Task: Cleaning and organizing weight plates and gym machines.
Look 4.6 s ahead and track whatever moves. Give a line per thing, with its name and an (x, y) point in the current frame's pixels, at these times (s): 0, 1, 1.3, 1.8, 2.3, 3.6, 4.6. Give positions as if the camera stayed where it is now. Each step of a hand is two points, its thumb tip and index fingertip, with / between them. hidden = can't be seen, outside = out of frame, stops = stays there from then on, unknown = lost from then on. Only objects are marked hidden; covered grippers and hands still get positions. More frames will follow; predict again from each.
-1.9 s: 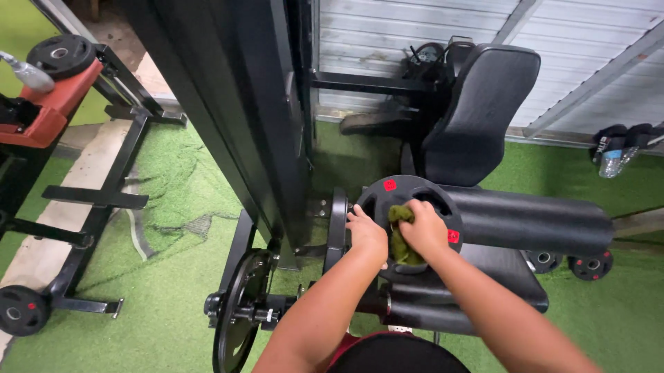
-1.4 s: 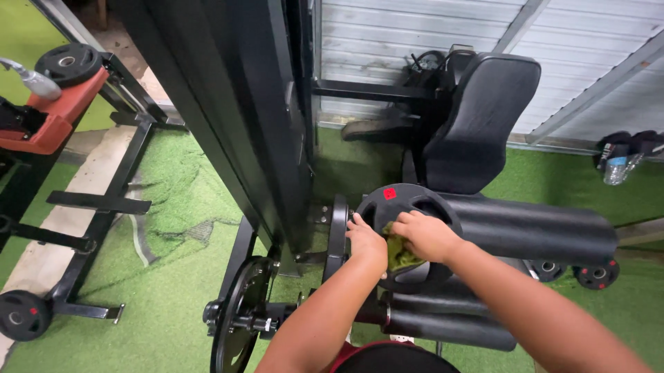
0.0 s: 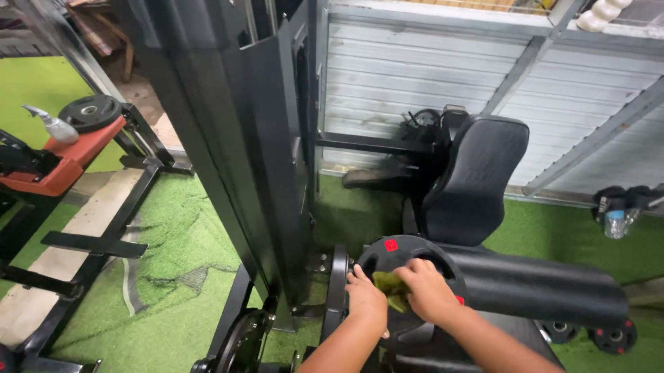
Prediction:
olive green cleaning cloth: (392, 287) (394, 278) (388, 283) (402, 260) (457, 270) (415, 259) (406, 236)
left hand: (380, 340)/(365, 282) (382, 339)/(365, 282) (382, 343)/(361, 284) (387, 343)/(369, 275) (415, 334)/(376, 272) (426, 328)/(369, 276) (411, 310)/(374, 280)
right hand: (411, 297)/(394, 273) (412, 286)/(394, 264) (412, 295)/(389, 270) (412, 285)/(404, 255) (478, 289)/(462, 272) (428, 265)/(416, 245) (414, 243)/(412, 229)

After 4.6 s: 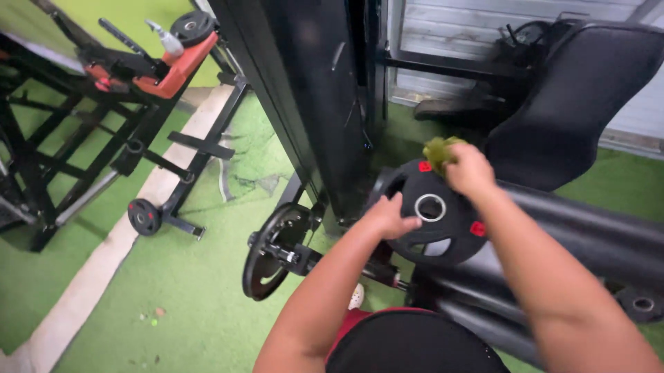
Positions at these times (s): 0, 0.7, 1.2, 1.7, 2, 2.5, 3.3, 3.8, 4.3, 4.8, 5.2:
black weight plate with red labels: (430, 209) (409, 216) (399, 215) (404, 213) (410, 216) (402, 216) (397, 212) (410, 205) (396, 207) (390, 210) (388, 196)
olive green cleaning cloth: (440, 153) (408, 252) (409, 251) (392, 248) (387, 241) (393, 238) (430, 203) (430, 166) (339, 215) (379, 186) (396, 239)
left hand: (420, 224)/(396, 192) (381, 232)/(382, 200) (385, 240)/(387, 199) (388, 242)/(391, 196) (377, 228)/(394, 198) (377, 261)/(387, 195) (376, 258)/(380, 194) (389, 246)/(385, 201) (336, 209)/(328, 183) (361, 186)/(361, 168) (374, 233)/(373, 176)
right hand: (446, 163)/(449, 147) (419, 288)/(401, 271) (410, 276)/(403, 258) (397, 257)/(401, 252) (391, 259)/(397, 241) (400, 255)/(402, 237) (433, 221)/(429, 208) (445, 175)/(438, 164) (353, 226)/(336, 213) (361, 209)/(357, 189) (412, 271)/(395, 252)

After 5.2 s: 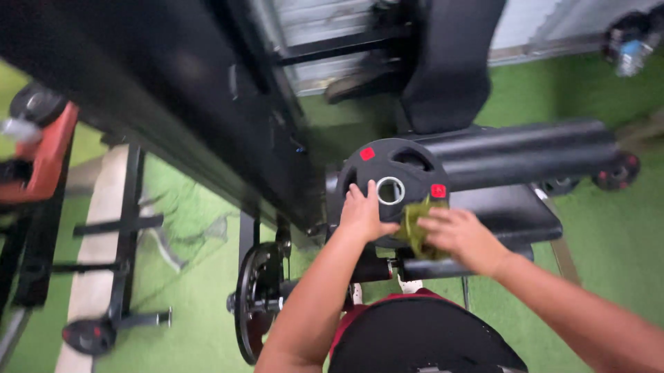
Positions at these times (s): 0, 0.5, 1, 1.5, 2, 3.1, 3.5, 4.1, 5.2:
olive green cleaning cloth: (419, 227) (393, 180) (420, 194) (429, 191) (409, 164) (403, 203) (406, 229) (373, 168) (384, 149)
left hand: (396, 231)/(367, 179) (395, 244)/(366, 187) (393, 242)/(365, 184) (394, 241)/(368, 181) (394, 239)/(371, 181) (386, 213)/(372, 177) (377, 209)/(366, 178) (356, 201)/(344, 184) (390, 209)/(352, 173)
right hand: (448, 249)/(426, 239) (400, 198)/(388, 176) (439, 217)/(422, 202) (449, 210)/(433, 195) (412, 169)/(413, 167) (428, 217)/(422, 208) (420, 241)/(417, 234) (367, 195)/(358, 174) (402, 162)/(392, 140)

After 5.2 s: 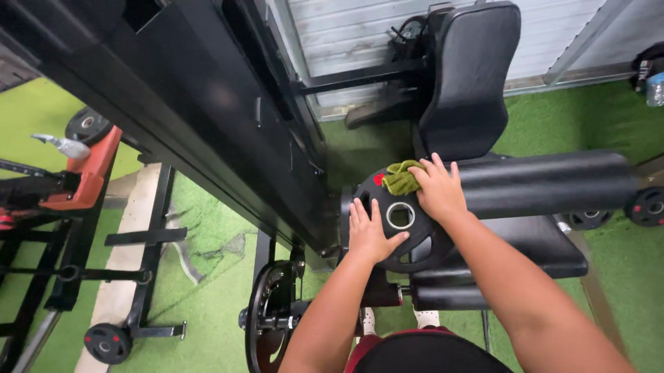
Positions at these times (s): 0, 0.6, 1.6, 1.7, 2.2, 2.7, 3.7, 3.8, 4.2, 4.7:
black weight plate with red labels: (400, 216) (409, 217) (412, 217) (413, 218) (443, 236) (415, 220) (405, 224) (405, 223) (408, 214) (402, 207)
olive green cleaning cloth: (403, 177) (480, 224) (464, 254) (464, 252) (468, 243) (488, 218) (478, 205) (476, 199) (411, 198) (416, 196)
left hand: (407, 237)/(370, 199) (439, 271)/(416, 216) (453, 266)/(441, 201) (454, 259)/(443, 196) (445, 234)/(453, 198) (367, 189)/(371, 204) (371, 208)/(360, 223) (372, 210)/(360, 224) (372, 220)/(356, 210) (365, 217)/(349, 211)
right hand: (420, 190)/(411, 169) (470, 238)/(478, 222) (462, 226)/(440, 225) (449, 224)/(430, 222) (469, 228)/(437, 230) (462, 219)/(457, 219) (456, 214)/(460, 212) (460, 211)/(469, 205) (408, 228)/(413, 201) (430, 228)/(422, 202)

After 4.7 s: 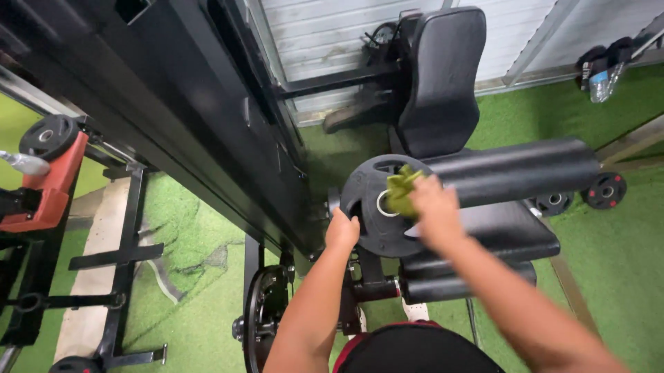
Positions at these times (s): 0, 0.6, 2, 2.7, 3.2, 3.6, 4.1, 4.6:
black weight plate with red labels: (390, 204) (392, 203) (399, 203) (402, 208) (399, 202) (404, 195) (401, 191) (392, 192)
olive green cleaning cloth: (404, 191) (405, 225) (366, 193) (354, 180) (415, 246) (411, 161) (381, 156) (467, 213)
left hand: (355, 217)/(339, 213) (352, 209)/(348, 186) (420, 228)/(388, 200) (418, 237)/(398, 216) (387, 205)/(369, 198) (430, 223)/(376, 194) (425, 219)/(382, 192) (444, 222)/(432, 214)
right hand: (420, 220)/(410, 195) (424, 256)/(405, 232) (383, 198)/(363, 198) (375, 183)/(356, 177) (456, 244)/(425, 259) (436, 177)/(412, 167) (393, 163)/(375, 157) (469, 210)/(455, 208)

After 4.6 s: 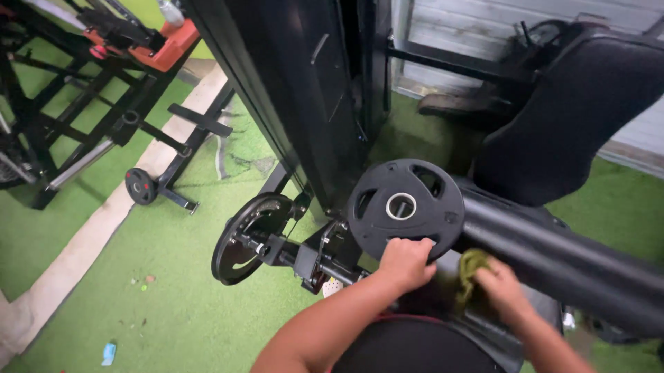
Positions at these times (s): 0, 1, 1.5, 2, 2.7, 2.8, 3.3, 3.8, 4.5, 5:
black weight plate with red labels: (404, 208) outside outside outside outside outside outside hidden hidden hidden
olive green cleaning cloth: (470, 276) hidden hidden outside outside outside outside outside outside outside
left hand: (433, 267)/(427, 253) outside outside outside outside outside outside unknown
right hand: (473, 274)/(462, 264) (140, 365)/(145, 368) (124, 357)/(129, 354) outside outside outside outside outside outside unknown

